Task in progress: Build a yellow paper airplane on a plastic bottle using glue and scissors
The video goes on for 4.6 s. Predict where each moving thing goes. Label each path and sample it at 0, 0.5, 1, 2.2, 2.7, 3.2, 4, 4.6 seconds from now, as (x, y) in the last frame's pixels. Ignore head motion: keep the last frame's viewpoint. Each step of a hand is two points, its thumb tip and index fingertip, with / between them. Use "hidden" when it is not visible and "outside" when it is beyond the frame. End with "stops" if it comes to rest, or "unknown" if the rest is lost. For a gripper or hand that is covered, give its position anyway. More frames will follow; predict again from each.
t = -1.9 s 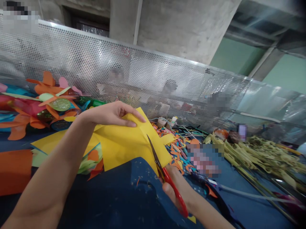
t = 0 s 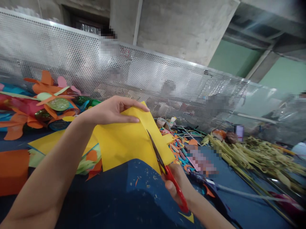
red and yellow scissors: (166, 172) hidden hidden (164, 167) (167, 163) (169, 160) (179, 153) (163, 168)
large yellow paper sheet: (128, 139) (130, 140) (124, 137) (126, 139) (119, 137) (121, 126) (119, 161) (115, 158)
left hand: (138, 121)/(148, 111) (136, 125)/(147, 114) (137, 122)/(145, 114) (144, 131)/(154, 118) (132, 128)/(141, 112) (131, 113)/(132, 113) (132, 126)/(140, 121) (128, 121)/(138, 111)

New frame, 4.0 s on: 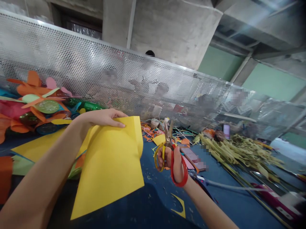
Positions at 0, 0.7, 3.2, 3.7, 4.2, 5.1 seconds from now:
red and yellow scissors: (170, 151) (155, 167) (157, 171) (157, 171) (156, 170) (158, 168)
large yellow paper sheet: (111, 162) (108, 159) (118, 172) (117, 171) (116, 174) (118, 177)
left hand: (125, 127)/(133, 122) (121, 122)/(131, 112) (130, 131)/(144, 120) (129, 131)/(143, 118) (130, 133)/(146, 118) (136, 140)/(152, 123)
right hand: (177, 146)/(159, 159) (154, 159)/(153, 179) (155, 168)/(151, 183) unknown

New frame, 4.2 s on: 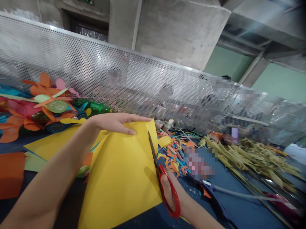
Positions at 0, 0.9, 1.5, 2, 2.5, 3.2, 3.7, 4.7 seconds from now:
large yellow paper sheet: (122, 174) (124, 178) (125, 178) (125, 178) (122, 180) (123, 181) (123, 181) (121, 184)
left hand: (136, 134)/(152, 120) (142, 141)/(158, 124) (143, 141)/(159, 124) (143, 141)/(161, 121) (144, 144)/(161, 119) (146, 147)/(164, 122) (145, 146)/(161, 122) (153, 137)/(159, 135)
right hand: (160, 173)/(150, 180) (163, 170)/(150, 165) (164, 171)/(148, 170) (165, 172)/(152, 172) (164, 172)/(150, 172) (164, 170)/(152, 173) (161, 165)/(154, 174) unknown

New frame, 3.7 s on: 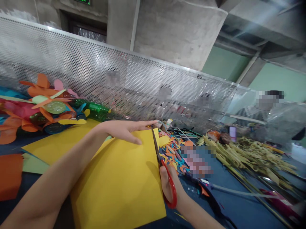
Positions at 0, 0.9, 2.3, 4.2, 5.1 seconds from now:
red and yellow scissors: (162, 167) hidden (164, 157) hidden (157, 163)
large yellow paper sheet: (120, 181) (119, 183) (116, 175) (85, 121) (85, 121)
yellow paper strip: hidden hidden (149, 147) hidden (140, 173)
left hand: (142, 146)/(158, 122) (150, 136)/(157, 134) (138, 131)/(144, 129) (145, 185)/(172, 179) unknown

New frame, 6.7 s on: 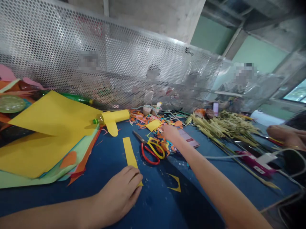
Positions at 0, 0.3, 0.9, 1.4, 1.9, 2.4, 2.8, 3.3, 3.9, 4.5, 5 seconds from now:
yellow paper strip: (131, 160) (133, 162) (135, 170) (136, 171) (136, 171) (139, 155) (136, 161) (135, 158) (135, 157) (134, 157) (141, 183)
white pen: hidden hidden (158, 131) (146, 153) (146, 159) (141, 151) (136, 144) (143, 155) (149, 148) (149, 142) (148, 143)
left hand: (140, 185)/(147, 181) (140, 185)/(143, 185) (136, 169)/(139, 164) (136, 162)/(139, 167) (133, 164)/(135, 167) (134, 158)/(134, 164) (130, 153)/(130, 159) (134, 163)/(134, 169) (136, 163)/(134, 153) (137, 169)/(137, 168) (139, 191)/(142, 170)
right hand: (161, 131)/(162, 130) (161, 126)/(162, 125) (167, 119)/(166, 125) (134, 154)/(141, 154) (132, 160)/(136, 158) (133, 155)/(136, 154) (130, 164)/(135, 164) (133, 162)/(139, 159) (144, 143)/(145, 147) (144, 139)/(142, 139) (145, 138)/(140, 142)

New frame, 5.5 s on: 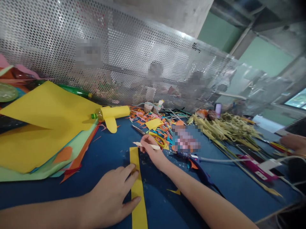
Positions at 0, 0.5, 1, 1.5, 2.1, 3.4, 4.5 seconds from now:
white pen: (147, 146) (145, 148) (143, 151) (142, 151) (142, 151) (147, 149) (147, 147)
left hand: (137, 197)/(139, 175) (140, 195)/(139, 169) (139, 195)/(138, 167) (139, 195)/(136, 170) (139, 194)/(137, 168) (139, 194)/(138, 170) (138, 195)/(139, 171)
right hand: (142, 141)/(143, 144) (139, 144)/(144, 148) (135, 147)/(141, 151) (134, 148)/(140, 152) (134, 148)/(140, 152) (141, 145)/(145, 149) (142, 140)/(142, 147)

